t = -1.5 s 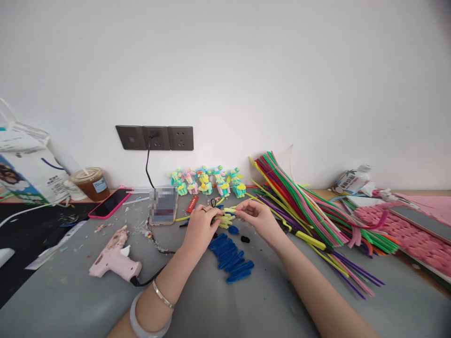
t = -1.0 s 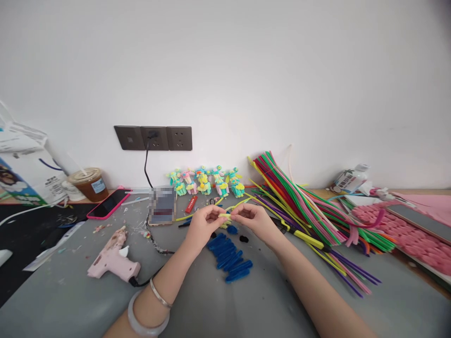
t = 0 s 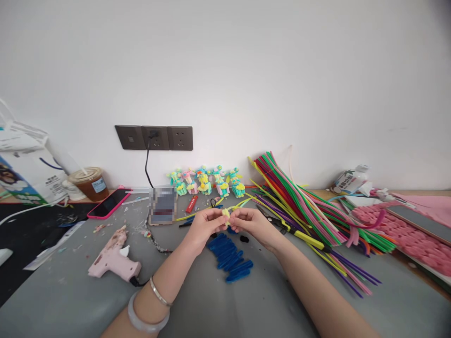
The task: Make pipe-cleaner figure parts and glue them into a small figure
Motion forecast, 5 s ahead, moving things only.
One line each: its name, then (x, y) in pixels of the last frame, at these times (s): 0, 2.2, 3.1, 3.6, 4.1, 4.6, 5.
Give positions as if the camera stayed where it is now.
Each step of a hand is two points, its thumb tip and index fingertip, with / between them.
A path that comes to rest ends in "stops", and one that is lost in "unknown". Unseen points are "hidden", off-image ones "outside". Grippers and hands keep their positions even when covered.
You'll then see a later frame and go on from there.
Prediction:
pink hot glue gun: (112, 259) (112, 259) (223, 166) (251, 188) (249, 192) (252, 191) (239, 199)
short yellow pipe-cleaner piece: (226, 215) (221, 222) (252, 247) (217, 214) (224, 212) (208, 200) (204, 197)
left hand: (232, 217)/(230, 215) (227, 210)/(225, 212) (248, 243)/(245, 240) (215, 214)/(213, 215) (220, 211)/(218, 212) (205, 199)/(200, 201) (200, 198)/(197, 198)
right hand: (228, 219)/(229, 222) (110, 288)/(118, 265) (219, 184)/(219, 195) (241, 201)/(239, 202) (229, 212)/(235, 209) (244, 198)/(240, 204) (236, 205)/(230, 215)

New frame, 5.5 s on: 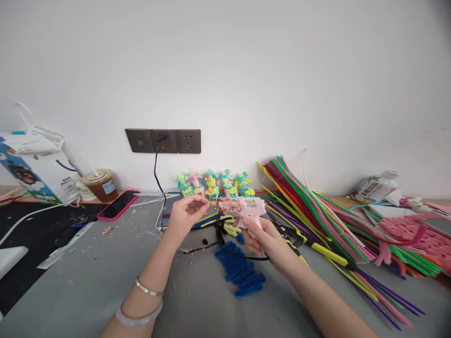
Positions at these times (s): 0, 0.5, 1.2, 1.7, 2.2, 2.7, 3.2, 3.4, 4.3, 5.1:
pink hot glue gun: (247, 208) (247, 208) (249, 207) (250, 207) (254, 206) (250, 206) (250, 206) (249, 208) (124, 235) (100, 271)
short yellow pipe-cleaner piece: (213, 203) (213, 203) (210, 201) (210, 200) (212, 203) (210, 199) (214, 204) (214, 205) (222, 216) (219, 211)
left hand: (210, 206)/(207, 205) (209, 205)/(206, 205) (207, 204)/(204, 204) (206, 202)/(203, 202) (207, 204)/(205, 204) (204, 201)/(202, 200) (210, 206)/(208, 206) (209, 206)/(209, 206) (219, 213)/(217, 214) (217, 210)/(215, 212)
right hand: (243, 216)/(239, 229) (243, 216)/(242, 229) (244, 215)/(241, 228) (244, 215)/(242, 228) (248, 213)/(240, 223) (244, 214)/(237, 221) (245, 215)/(238, 222) (243, 217)/(238, 227) (140, 258)/(140, 211) (107, 290)/(113, 250)

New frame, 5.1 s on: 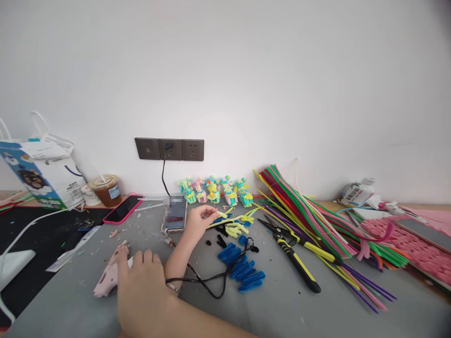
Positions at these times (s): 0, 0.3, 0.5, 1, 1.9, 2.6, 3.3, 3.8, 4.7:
short yellow pipe-cleaner piece: (222, 214) (222, 212) (221, 210) (222, 212) (227, 218) (226, 218) (230, 223) stops
short yellow pipe-cleaner piece: hidden hidden hidden hidden (241, 218) (238, 219) (235, 220) (233, 222) (233, 224)
right hand: (122, 287)/(126, 250) (215, 211)/(215, 219) (242, 219)/(246, 224) (249, 229)/(248, 232) (243, 220)/(245, 226) (239, 230)/(240, 234) (237, 219)/(239, 224) (235, 223)/(238, 228) (234, 223)/(237, 229)

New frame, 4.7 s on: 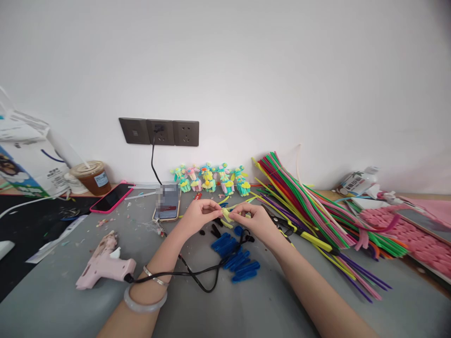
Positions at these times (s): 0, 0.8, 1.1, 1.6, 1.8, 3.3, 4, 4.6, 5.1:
right hand: (229, 213)/(232, 219) (229, 213)/(232, 219) (229, 213)/(233, 219) (232, 210)/(228, 205) (232, 210)/(229, 204) (231, 214)/(229, 204) (230, 214)/(231, 212) stops

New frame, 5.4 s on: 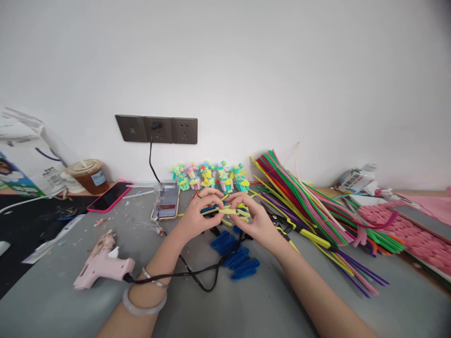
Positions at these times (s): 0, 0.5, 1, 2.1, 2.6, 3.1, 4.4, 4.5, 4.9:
short yellow pipe-cleaner piece: (226, 211) (226, 213) (226, 213) (224, 214) (206, 216) (202, 223) hidden hidden hidden
short yellow pipe-cleaner piece: (230, 212) (229, 213) (229, 213) (228, 214) (208, 217) (204, 223) hidden hidden hidden
left hand: (222, 213)/(223, 211) (222, 215)/(223, 214) (224, 215)/(224, 214) (221, 216)/(223, 214) (203, 217)/(205, 216) (208, 215)/(202, 216) (229, 209)/(225, 212) (230, 211)/(224, 212) (233, 218)/(226, 217)
right hand: (230, 213)/(232, 212) (231, 215)/(232, 213) (231, 215)/(232, 213) (228, 216)/(230, 212) (242, 200)/(241, 197) (240, 219)/(246, 220) (230, 208)/(231, 210) stops

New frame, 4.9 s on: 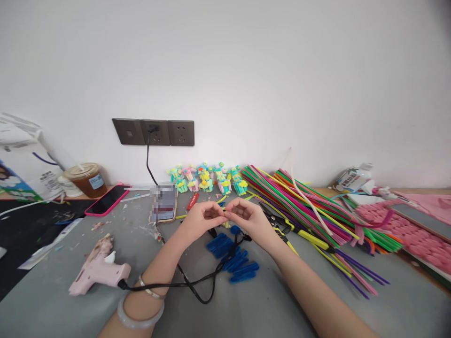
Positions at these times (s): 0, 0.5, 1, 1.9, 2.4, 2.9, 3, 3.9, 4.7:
left hand: (230, 220)/(224, 219) (230, 222)/(220, 214) (229, 216)/(224, 213) (228, 213)/(220, 211) (229, 211)/(226, 209) (231, 216)/(225, 213) (231, 215)/(224, 214) (230, 210)/(224, 215) (228, 213)/(227, 213)

